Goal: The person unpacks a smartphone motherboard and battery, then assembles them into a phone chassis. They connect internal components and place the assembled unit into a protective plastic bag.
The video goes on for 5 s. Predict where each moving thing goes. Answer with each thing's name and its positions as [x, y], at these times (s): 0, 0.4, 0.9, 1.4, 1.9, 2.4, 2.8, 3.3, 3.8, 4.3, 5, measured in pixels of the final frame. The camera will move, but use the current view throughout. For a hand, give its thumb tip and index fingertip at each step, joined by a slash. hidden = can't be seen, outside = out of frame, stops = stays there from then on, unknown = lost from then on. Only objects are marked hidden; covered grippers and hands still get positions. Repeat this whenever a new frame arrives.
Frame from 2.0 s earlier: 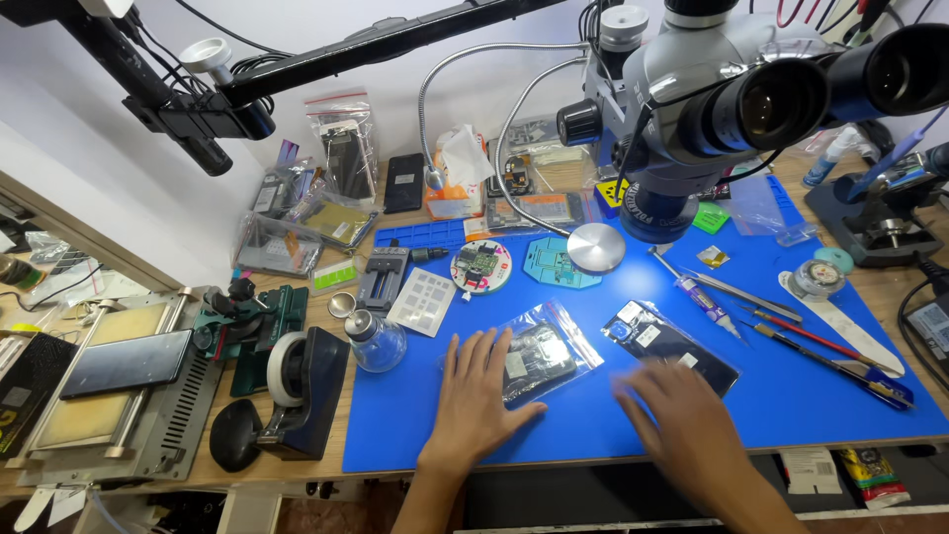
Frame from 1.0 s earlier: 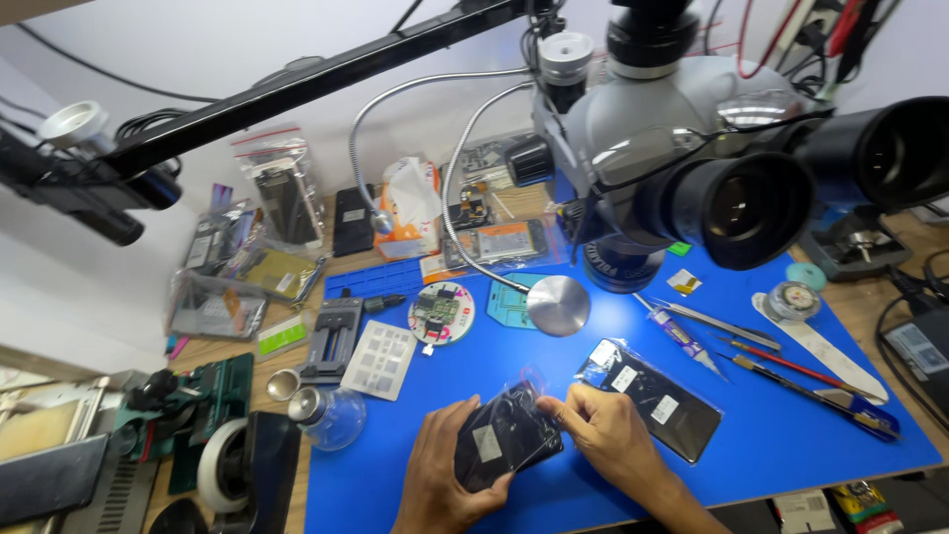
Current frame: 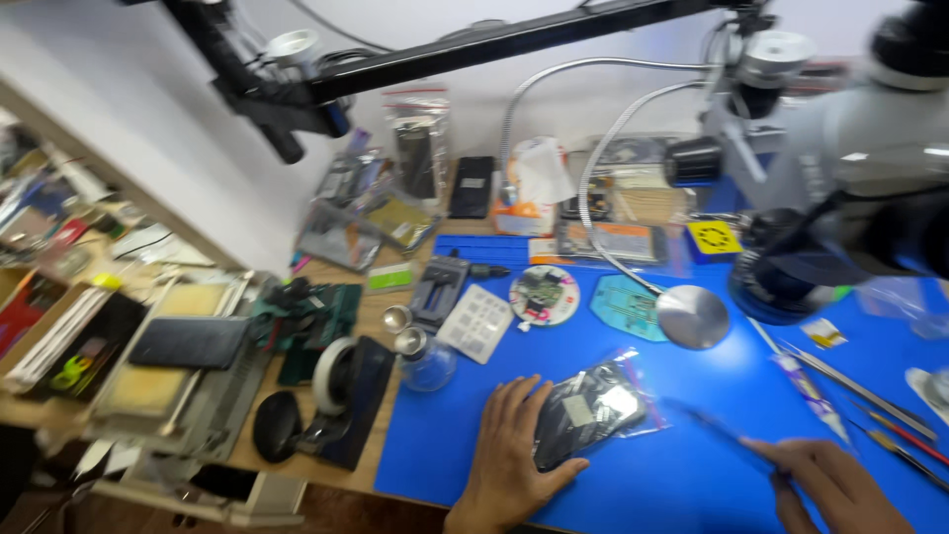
clear zip bag with yellow-backed screen: [596, 409] [581, 416] [558, 431] [607, 411] [625, 430] [640, 436] [613, 450] [641, 428] [656, 429] [615, 426] [537, 397]
grey phone back cover with black inner side: [727, 436] [559, 338] [409, 251] stops
phone chassis frame: [586, 414] [557, 435] [552, 433] [599, 413] [616, 432] [631, 435] [613, 426] [637, 404] [675, 411] [708, 411] [725, 417]
black phone back cover: [586, 414] [553, 435] [552, 433] [599, 413] [616, 432] hidden hidden hidden hidden hidden hidden
left hand: [587, 467]/[550, 392] [576, 479]/[539, 405] [434, 389]/[381, 375] [599, 459]/[576, 386] [608, 479]/[586, 397] [610, 464]/[619, 413] [602, 412]/[618, 424] [616, 464]/[606, 382] [616, 487]/[616, 410] [582, 479]/[580, 401] [533, 450]/[502, 366]
right hand: [780, 490]/[750, 449] [499, 315]/[477, 306] [520, 390]/[521, 359] [672, 418]/[675, 429] [686, 432]/[690, 473] [690, 445]/[656, 428] [690, 419]/[657, 424] [699, 414]/[675, 418] [718, 405]/[688, 412] [785, 406]/[756, 405] [834, 424]/[806, 417]

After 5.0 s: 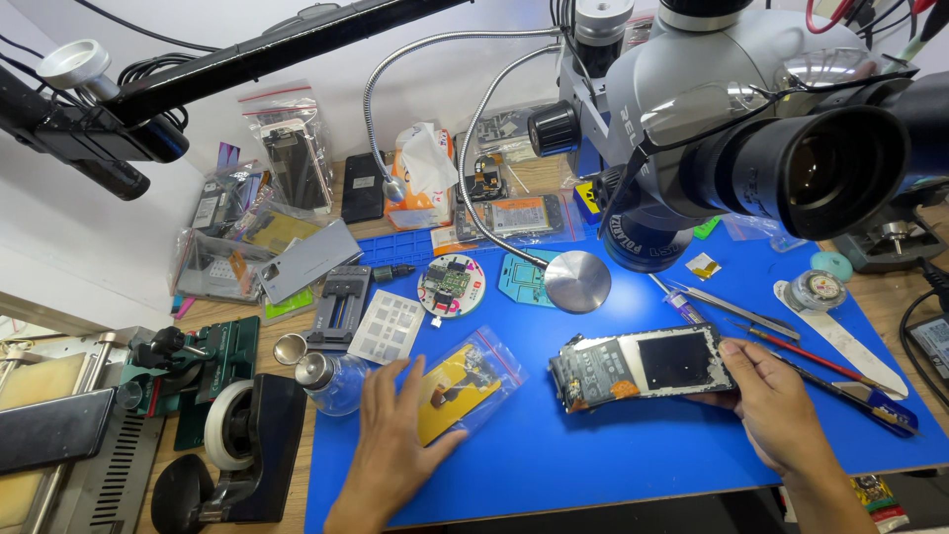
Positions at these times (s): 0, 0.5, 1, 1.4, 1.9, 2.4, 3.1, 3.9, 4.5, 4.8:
clear zip bag with yellow-backed screen: [460, 389] [442, 414] stops
phone chassis frame: [641, 366] [625, 383] [665, 374] [666, 377] [658, 382] [651, 381] [680, 370] [605, 392] [569, 407] [570, 412]
dark grey phone battery: [599, 372] [584, 396] [540, 357] stops
black phone motherboard: [564, 380] [554, 393] [606, 385] [606, 385] [602, 389] [589, 388] [618, 370] [590, 355] stops
black phone back cover: hidden hidden hidden hidden hidden hidden hidden [606, 393] [572, 406] [572, 413]
left hand: [466, 441]/[422, 364] [570, 449]/[563, 383] [537, 397]/[520, 348] [577, 410]/[546, 353] [600, 443]/[579, 374] [608, 436]/[583, 357] [602, 413]/[594, 353] [545, 419]/[517, 375] [549, 432]/[503, 357] [554, 452]/[501, 364]
right hand: [728, 354]/[706, 352] [704, 359]/[679, 358] [747, 359]/[724, 350] [749, 364]/[730, 354] [738, 366]/[711, 357] [731, 363]/[702, 356] [774, 364]/[751, 352] [696, 425]/[690, 398] [627, 454]/[614, 389] [627, 467]/[611, 394]

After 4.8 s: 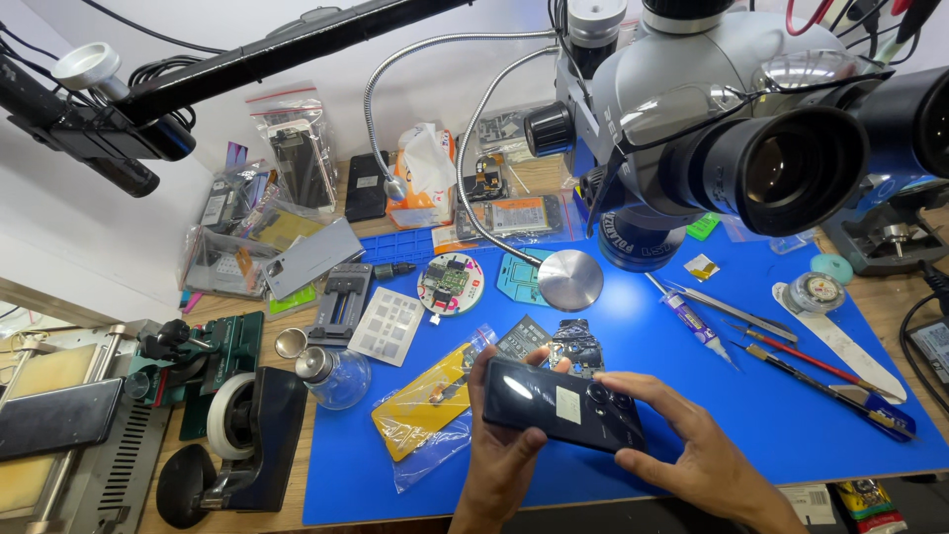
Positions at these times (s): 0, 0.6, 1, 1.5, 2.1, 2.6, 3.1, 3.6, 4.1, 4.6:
phone chassis frame: [560, 405] [593, 422] [614, 421] [592, 430] [601, 432] [591, 432] [552, 426] [558, 427] [562, 402] [576, 400]
black phone back cover: [562, 405] [611, 425] [631, 424] [607, 449] [620, 446] [637, 424] [696, 376] stops
left hand: [541, 442]/[494, 356] [599, 482]/[589, 480] [611, 481]/[615, 457] [613, 440]/[598, 390] [629, 447]/[617, 394] [608, 428]/[601, 373] [532, 417]/[574, 370] [554, 442]/[569, 372] [576, 428]/[530, 371] [549, 407]/[533, 366]
right hand: [617, 460]/[603, 389] [639, 438]/[610, 395] [617, 453]/[602, 399] [612, 494]/[583, 415] [611, 417]/[593, 364] [642, 385]/[626, 339] [717, 379]/[714, 333] [597, 435]/[606, 415] [605, 459]/[590, 430] [620, 424]/[593, 408]

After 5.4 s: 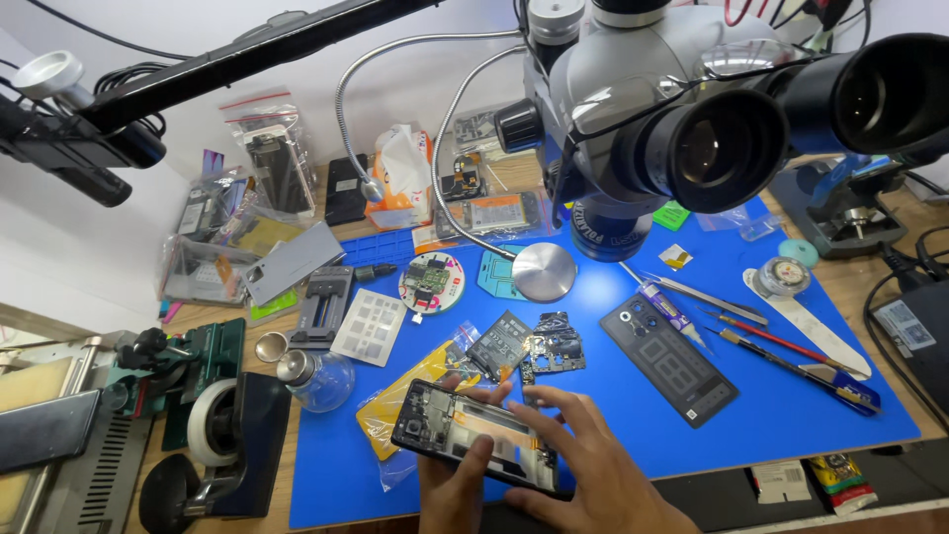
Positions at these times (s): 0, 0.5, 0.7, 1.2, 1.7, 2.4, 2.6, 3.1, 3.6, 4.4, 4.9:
clear zip bag with yellow-backed screen: [397, 415] [397, 415] [397, 415] [413, 395] [405, 401] [418, 402] stops
phone chassis frame: [482, 438] [680, 387] [702, 394] [631, 398] [662, 393] stops
black OG Plus packaging sleeve: hidden hidden hidden hidden hidden hidden [725, 295] [598, 466] [524, 445] hidden hidden
gold-backed replacement screen with white labels: hidden hidden hidden hidden hidden hidden hidden hidden hidden [595, 407] [622, 393]
left hand: [488, 444]/[457, 391] [531, 431]/[508, 383] [512, 402]/[496, 362] [461, 389]/[430, 361] [468, 408]/[462, 384] [454, 414]/[452, 394] [528, 444]/[520, 404] [648, 527]/[614, 415] [590, 455]/[602, 390] unknown
right hand: [507, 499]/[507, 411] [657, 439]/[692, 366] [688, 444]/[723, 366] [641, 451]/[670, 379] [660, 346]/[682, 301] [678, 227]/[694, 215] [733, 367]/[769, 286] [669, 495]/[634, 404] [626, 444]/[618, 435] [598, 413]/[576, 403] [648, 348]/[630, 345]

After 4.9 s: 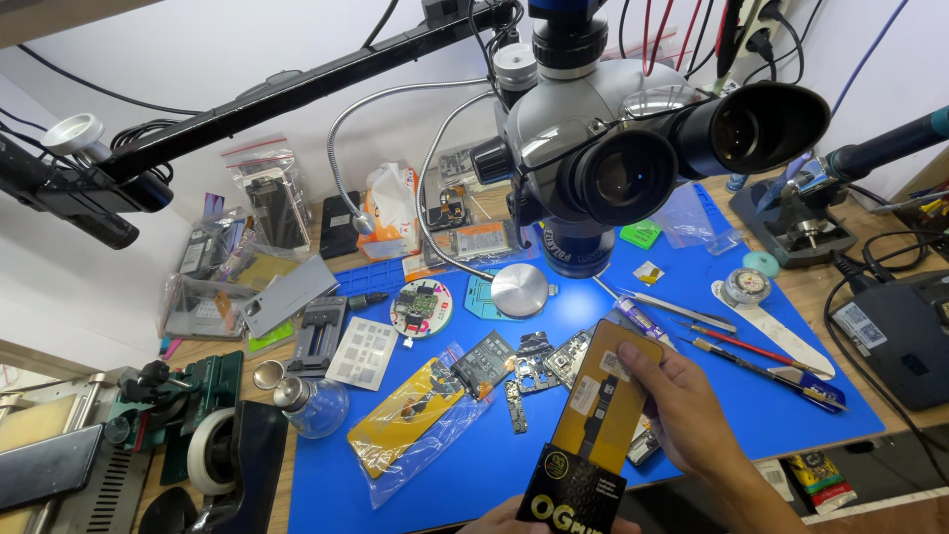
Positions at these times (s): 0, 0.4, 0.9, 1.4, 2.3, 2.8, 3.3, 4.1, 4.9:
black OG Plus packaging sleeve: hidden hidden [634, 459] [620, 424] hidden hidden hidden hidden hidden
gold-backed replacement screen with white labels: [605, 403] [635, 378] [587, 461] [565, 428] [555, 448] [530, 403] [521, 408] stops
right hand: [626, 359]/[611, 357] [672, 330]/[659, 337] [615, 384]/[590, 385] [632, 464]/[598, 431] [581, 406]/[573, 365] [558, 435]/[549, 413] [550, 441]/[539, 415] stops

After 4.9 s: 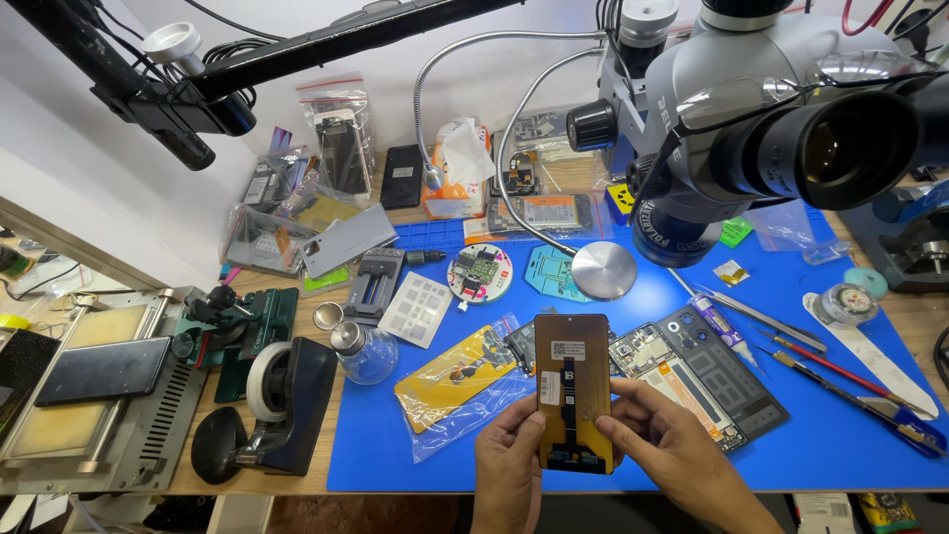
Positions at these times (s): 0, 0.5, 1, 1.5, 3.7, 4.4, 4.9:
gold-backed replacement screen with white labels: [574, 393] [575, 396] [572, 400] [584, 418] [536, 411] [717, 411] [735, 405]
left hand: [542, 418]/[551, 395] [547, 416]/[554, 396] [557, 415]/[555, 409] [568, 430]/[560, 424] [524, 435]/[517, 424] [638, 433]/[636, 413] [667, 441]/[640, 409]
right hand: [604, 431]/[589, 394] [603, 432]/[590, 395] [588, 444]/[612, 369] [649, 401]/[650, 399] [754, 193]/[759, 173] [740, 428]/[718, 431] [757, 406]/[737, 400]

